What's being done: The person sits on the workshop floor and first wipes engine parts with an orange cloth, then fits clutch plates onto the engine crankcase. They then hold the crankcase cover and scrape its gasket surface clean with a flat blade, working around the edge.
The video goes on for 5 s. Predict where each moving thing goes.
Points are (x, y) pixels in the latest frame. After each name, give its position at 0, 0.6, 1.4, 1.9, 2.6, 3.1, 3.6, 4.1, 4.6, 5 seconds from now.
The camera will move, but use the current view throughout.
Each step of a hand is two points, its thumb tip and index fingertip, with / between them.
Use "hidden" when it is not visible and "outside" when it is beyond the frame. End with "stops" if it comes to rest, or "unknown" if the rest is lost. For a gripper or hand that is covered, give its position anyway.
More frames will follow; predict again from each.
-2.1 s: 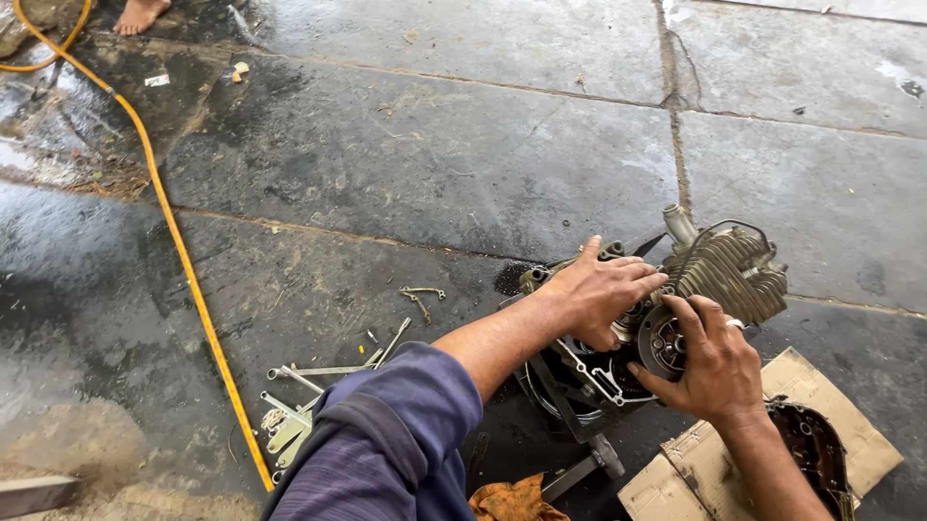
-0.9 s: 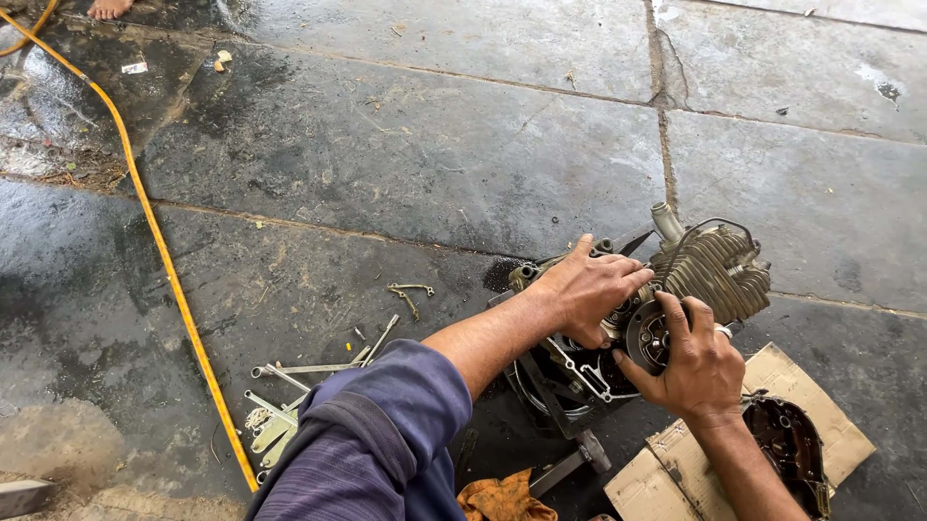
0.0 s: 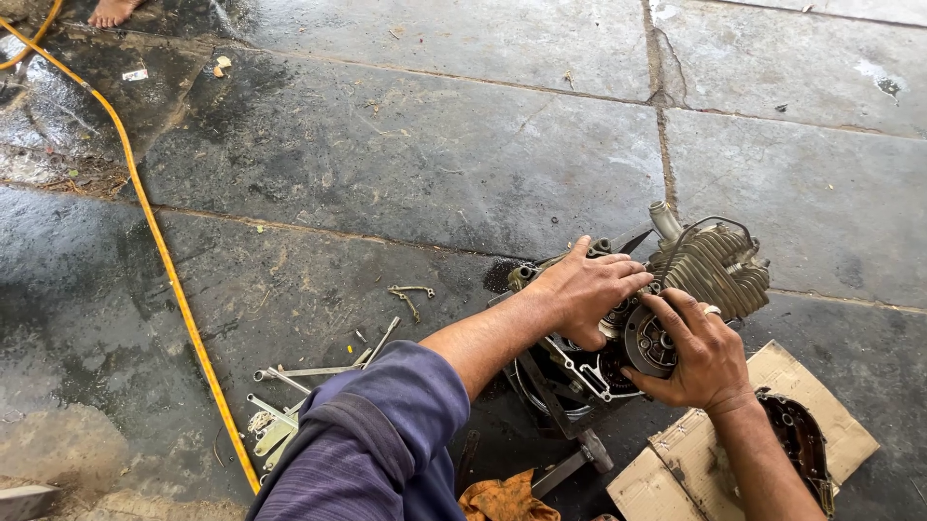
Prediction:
left hand: (594, 341)/(648, 273) (590, 342)/(646, 276) (586, 342)/(653, 275) (606, 344)/(642, 252) (603, 341)/(647, 258) stops
right hand: (622, 365)/(649, 294) (624, 370)/(641, 296) (625, 360)/(679, 278) (611, 348)/(680, 288) (622, 357)/(656, 291) (615, 333)/(676, 290) (618, 351)/(653, 291) (620, 353)/(648, 292) stops

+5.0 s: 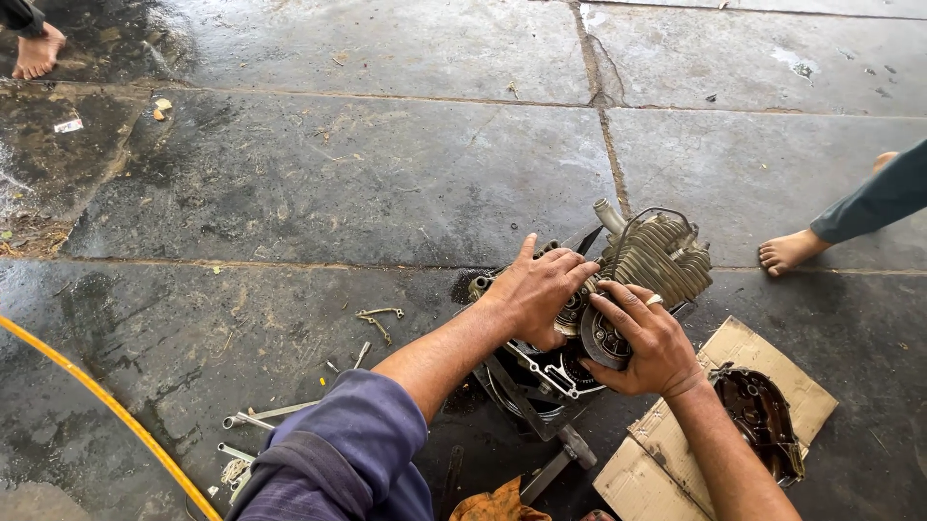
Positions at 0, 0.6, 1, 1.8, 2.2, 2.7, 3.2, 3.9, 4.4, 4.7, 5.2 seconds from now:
right hand: (583, 357)/(591, 292) (574, 341)/(610, 288) (573, 327)/(640, 287) (574, 331)/(616, 288) (573, 332)/(615, 288) (572, 331)/(614, 288) (572, 331)/(615, 288) (573, 330)/(615, 287) (572, 332)/(616, 287) (572, 325)/(631, 286) (578, 331)/(614, 288)

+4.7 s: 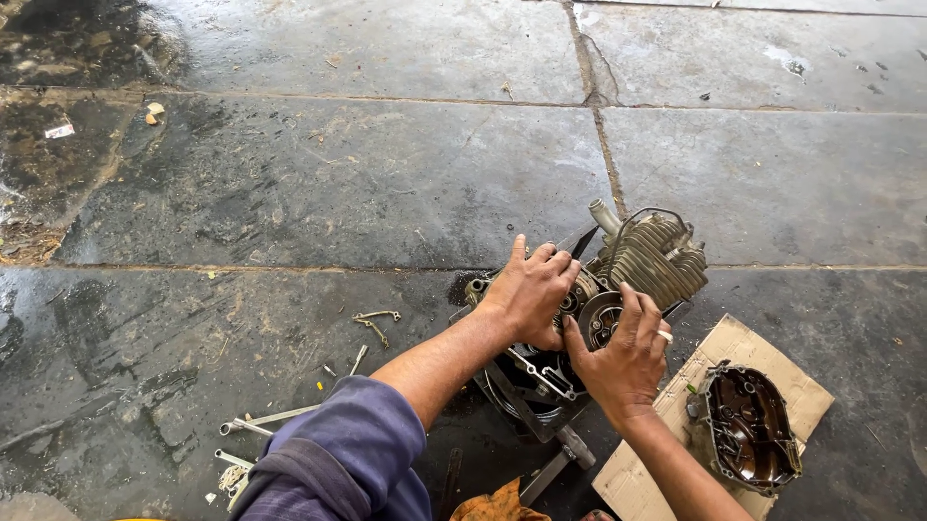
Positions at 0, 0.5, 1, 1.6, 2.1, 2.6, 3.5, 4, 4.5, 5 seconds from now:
round metal clutch drum: (610, 324) (614, 323) (616, 325) (613, 329) (629, 325) (632, 325) (634, 324) (633, 327) (637, 334) (628, 326)
left hand: (556, 340)/(572, 257) (555, 341)/(574, 255) (547, 338)/(581, 258) (571, 351)/(590, 287) (583, 339)/(587, 288) (567, 358)/(567, 314) (544, 378)/(560, 316) (555, 397)/(565, 312) (560, 400)/(564, 313) (560, 389)/(557, 319)
right hand: (568, 325)/(626, 286) (574, 331)/(609, 288) (580, 358)/(595, 309) (569, 362)/(584, 301) (561, 333)/(632, 287) (573, 349)/(615, 277) (583, 360)/(601, 267) (590, 364)/(588, 265) (585, 370)/(592, 267) (560, 326)/(635, 287)

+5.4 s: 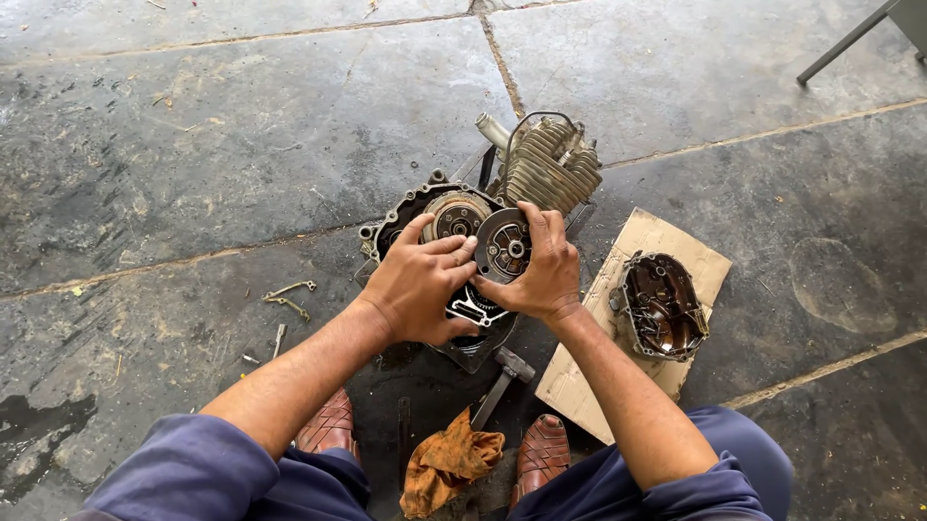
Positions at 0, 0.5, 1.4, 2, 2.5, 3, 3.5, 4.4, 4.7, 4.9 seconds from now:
round metal clutch drum: (511, 246) (510, 247) (519, 247) (489, 244) stops
oily metal crankcase cover: (662, 305) (662, 305) (662, 305) (662, 305) (662, 305) (662, 305) (662, 305) (637, 340) (623, 376) (617, 382)
left hand: (471, 332)/(472, 261) (477, 357)/(471, 270) (470, 497)/(471, 458) (424, 255)/(409, 242) (415, 245)/(408, 228) (321, 241)/(316, 231) (287, 228)/(285, 224) (352, 252)/(348, 242) (361, 247)/(356, 236) (374, 244)/(366, 234)
right hand: (475, 270)/(523, 203) (485, 269)/(515, 193) (482, 271)/(513, 193) (548, 224)/(585, 179) (784, 329)/(824, 293) (587, 506)/(603, 475) (597, 446)/(616, 437) (619, 407)/(613, 405) (615, 460)/(610, 445) (598, 412)/(613, 393)

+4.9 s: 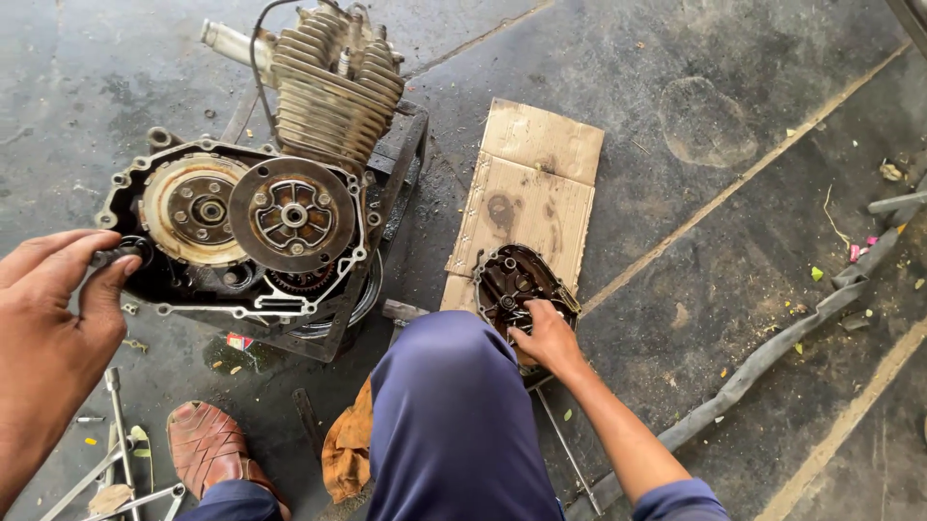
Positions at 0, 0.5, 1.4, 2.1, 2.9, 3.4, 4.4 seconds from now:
right hand: (514, 330)/(526, 306) (511, 331)/(521, 308) (518, 325)/(518, 311) (527, 311)/(524, 302) (521, 308)/(521, 296) (508, 333)/(508, 333) (540, 306)/(545, 304)

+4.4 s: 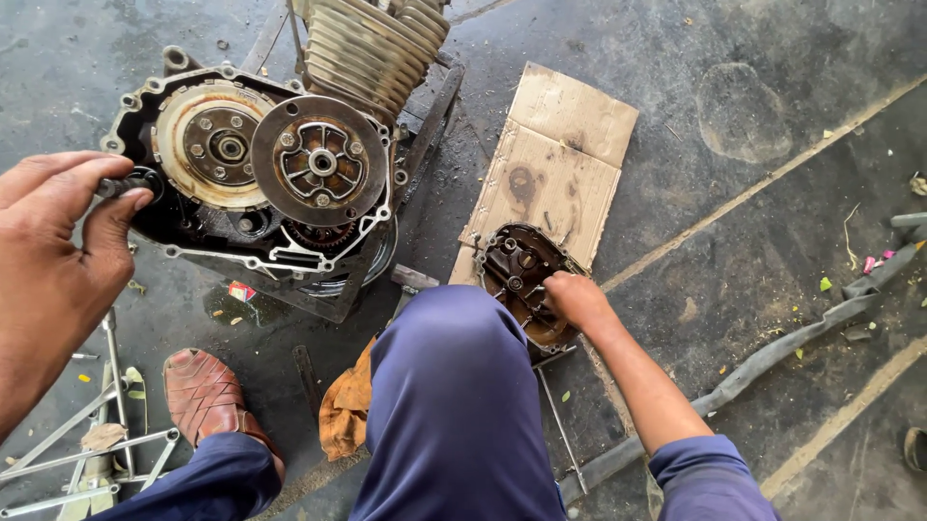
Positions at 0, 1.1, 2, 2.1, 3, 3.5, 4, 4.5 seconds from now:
right hand: (550, 291)/(555, 290) (532, 309)/(528, 297) (518, 313)/(521, 313) (527, 312)/(526, 302) (526, 309)/(528, 312) (539, 314)/(529, 306) (539, 314)/(519, 310) (573, 223)/(571, 211)

